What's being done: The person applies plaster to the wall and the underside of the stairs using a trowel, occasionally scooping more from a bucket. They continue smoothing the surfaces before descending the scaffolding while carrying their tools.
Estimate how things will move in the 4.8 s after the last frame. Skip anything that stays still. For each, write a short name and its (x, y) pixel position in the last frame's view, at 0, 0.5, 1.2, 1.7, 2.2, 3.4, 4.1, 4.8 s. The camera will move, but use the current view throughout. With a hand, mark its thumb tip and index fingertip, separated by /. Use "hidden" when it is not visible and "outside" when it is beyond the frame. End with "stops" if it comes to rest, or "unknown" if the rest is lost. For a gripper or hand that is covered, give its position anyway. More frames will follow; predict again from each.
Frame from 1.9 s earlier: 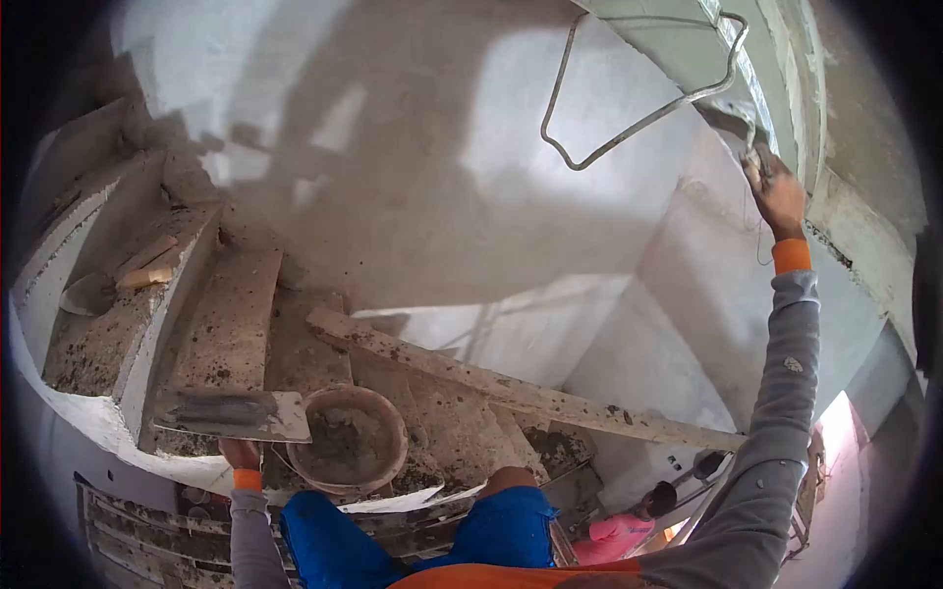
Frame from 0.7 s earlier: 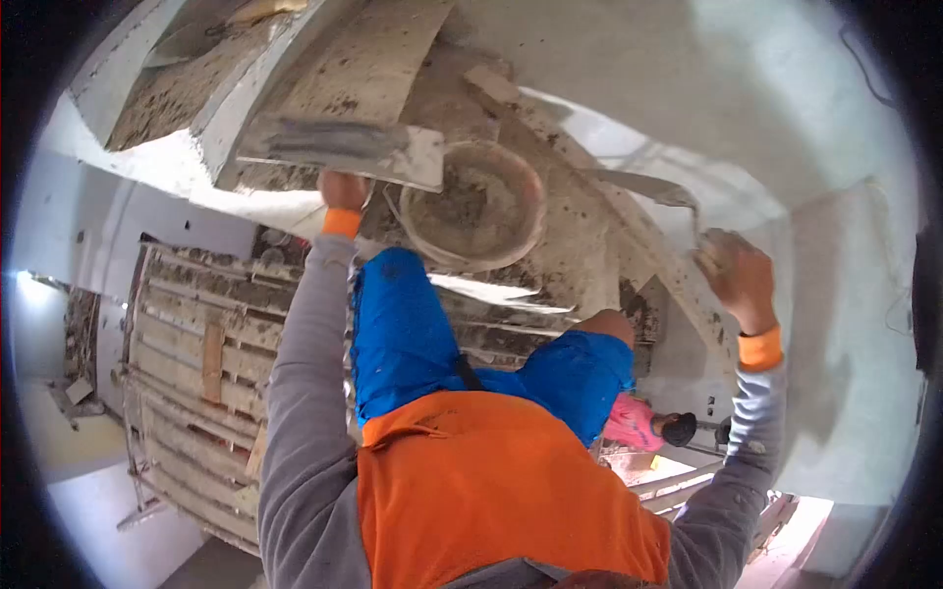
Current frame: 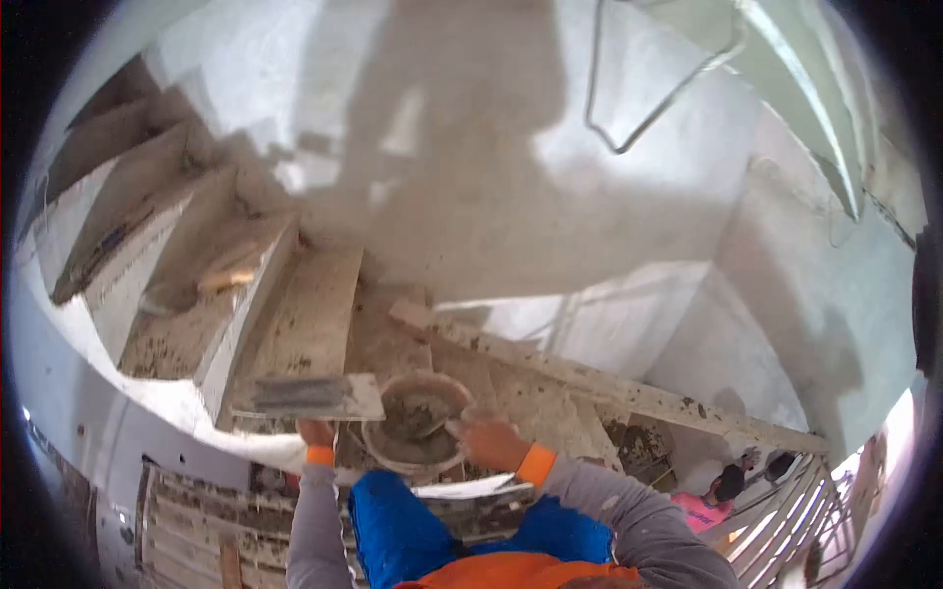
large rectangular plastering trowel: (306, 398) (362, 368) (363, 388) (427, 260) (601, 3) (752, 280) (715, 40) (761, 73)
left hand: (324, 408)/(317, 397) (374, 385)/(369, 370) (384, 402)/(377, 391) (356, 396)/(328, 375) (315, 389)/(290, 393) (314, 387)/(286, 392) unknown
right hand: (464, 444)/(453, 425) (436, 436)/(431, 401) (408, 430)/(402, 401) (448, 316)/(459, 297) (555, 41)/(563, 32) (718, 267)/(731, 245) (671, 42)/(667, 41) (740, 66)/(731, 68)

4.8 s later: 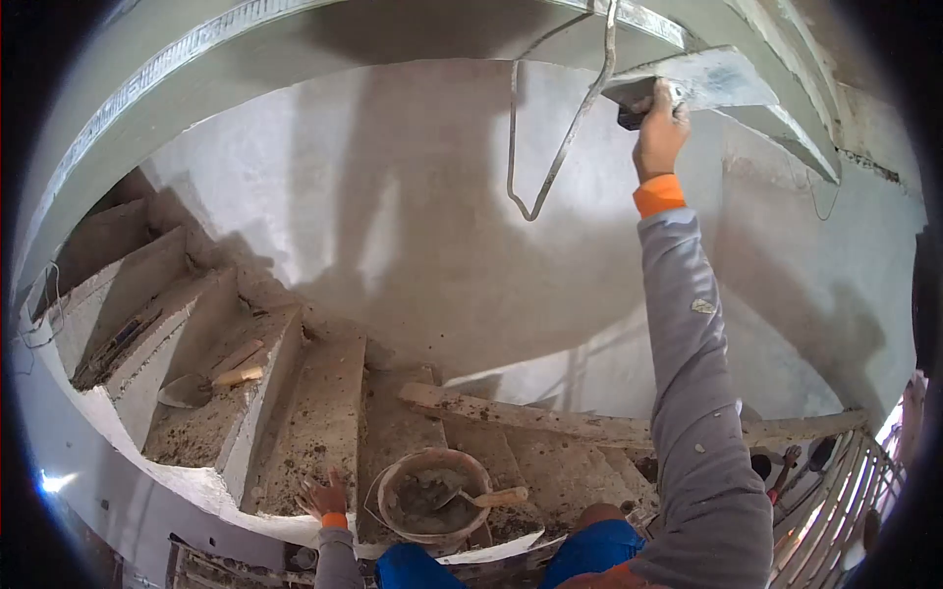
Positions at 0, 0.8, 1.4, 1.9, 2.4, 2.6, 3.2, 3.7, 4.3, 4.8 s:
large rectangular plastering trowel: (685, 82) (655, 71) (621, 51) (688, 86) (702, 254) (573, 311) (561, 51) (503, 10) (536, 25) (346, 56)
right hand: (662, 83)/(655, 89) (630, 72)/(621, 79) (581, 66)/(579, 66) (672, 85)/(668, 85) (682, 258)/(675, 271) (504, 355)/(505, 345) (522, 94)/(527, 95) (471, 59)/(479, 59) (491, 60)/(494, 62) (328, 90)/(333, 92)

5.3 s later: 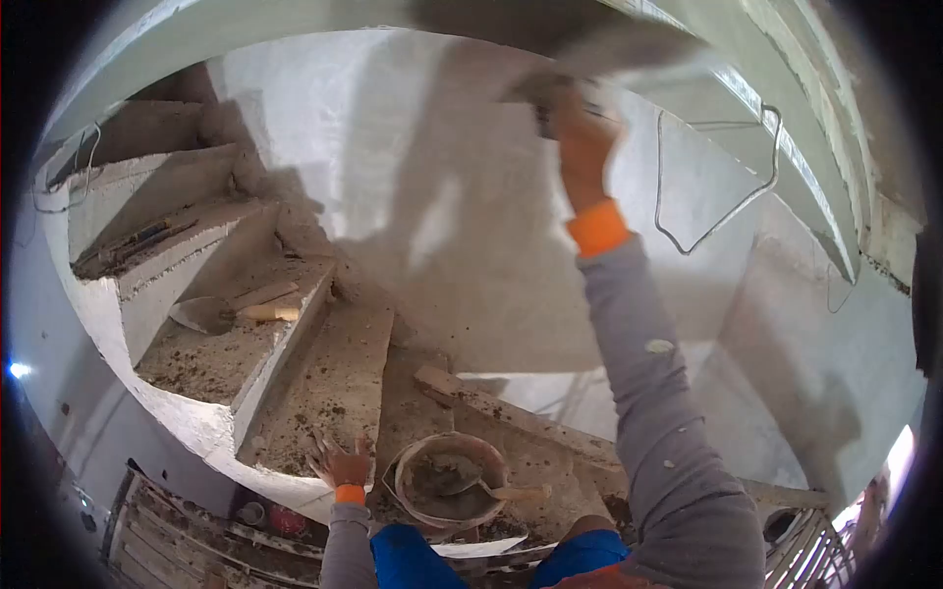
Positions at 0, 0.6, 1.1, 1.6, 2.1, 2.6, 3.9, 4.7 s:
large rectangular plastering trowel: (601, 62) (477, 35) (680, 124) (595, 250) (509, 358) (571, 409) (629, 435) (641, 446)
left hand: (359, 436)/(321, 434) (358, 437)/(324, 433) (360, 436)/(323, 434) (358, 437)/(323, 434) (355, 440)/(324, 432) (367, 443)/(329, 436) (354, 440)/(318, 433) (395, 477)/(374, 475)
right hand: (565, 88)/(561, 80) (430, 39)/(436, 28) (665, 119)/(663, 130) (460, 79)/(461, 65) (496, 394)/(495, 395) (561, 451)/(558, 440) (599, 464)/(622, 460) (621, 469)/(633, 471)

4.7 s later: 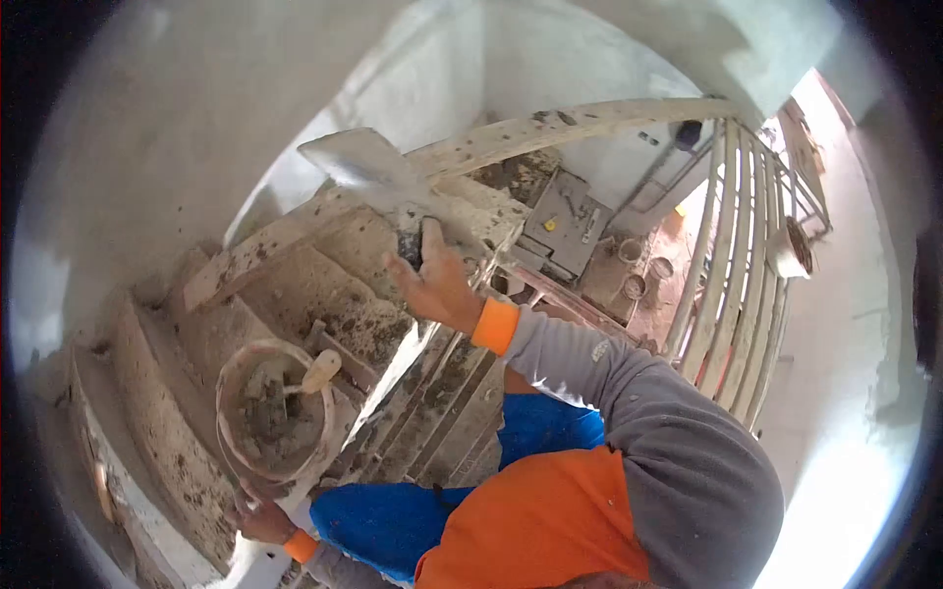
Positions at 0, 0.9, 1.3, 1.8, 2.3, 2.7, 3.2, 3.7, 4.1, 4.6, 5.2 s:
large rectangular plastering trowel: (390, 191) (440, 186) (431, 200) (441, 268) (748, 336) (817, 433) (852, 482) (820, 555) (843, 541) (832, 507) (852, 463)
small pointed trowel with wooden handle: (299, 389) (299, 389) (299, 389) (305, 386) (299, 410) (348, 431) (380, 369) (400, 382) (448, 399) (569, 353) (730, 273)
pinkish bucket of plaster: (276, 412) (276, 412) (276, 412) (275, 411) (276, 434) (315, 456) (331, 395) (345, 402) (382, 424) (517, 384) (703, 272)
left hand: (244, 482)/(240, 493) (260, 452)/(242, 457) (229, 459)/(228, 450) (231, 421)/(225, 413) (157, 409)/(179, 424) (173, 428)/(204, 441) (181, 358)/(217, 396) (212, 355)/(250, 395) (247, 379)/(292, 428) (422, 318)/(471, 382) (747, 159)/(776, 224)
right hand: (385, 259)/(414, 234) (421, 263)/(454, 230) (417, 280)/(447, 252) (425, 328)/(451, 294) (736, 373)/(743, 352) (805, 452)/(815, 439) (852, 490)/(855, 487) outside/(813, 588) (828, 556)/(832, 553) (817, 533)/(818, 532) (849, 495)/(848, 502)

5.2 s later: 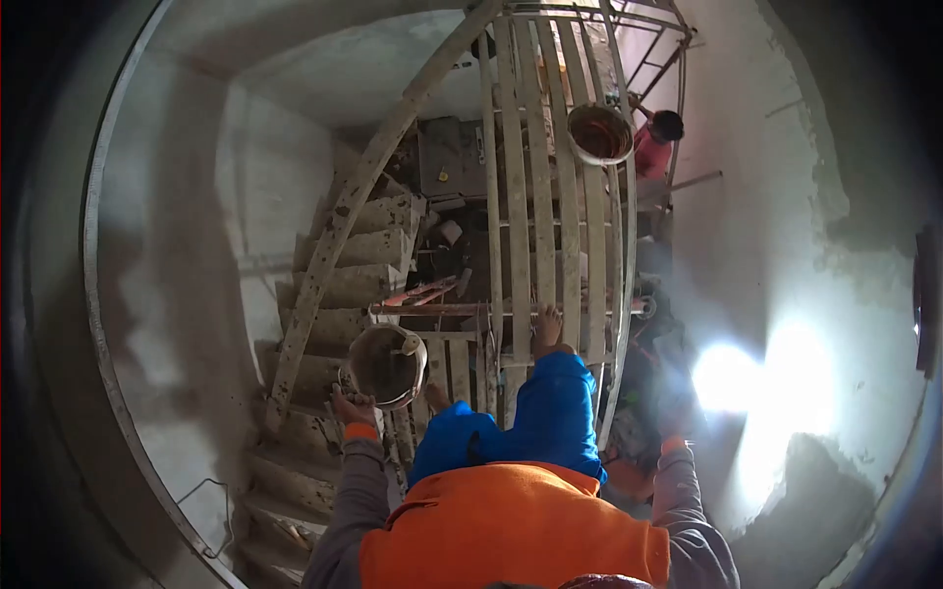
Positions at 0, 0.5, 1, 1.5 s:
large rectangular plastering trowel: (678, 380) (734, 304) (732, 249) (700, 133)
small pointed trowel with wooden handle: (404, 350) (426, 325) (461, 283) (448, 218)
pinkish bucket of plaster: (385, 367) (407, 349) (445, 304) (432, 241)
left hand: (330, 389)/(349, 400) (354, 371)/(374, 382) (392, 324)/(412, 336) (388, 268)/(408, 274)
right hand: (665, 417)/(677, 419) (718, 322)/(728, 325) (720, 255)/(736, 250) (696, 158)/(712, 139)

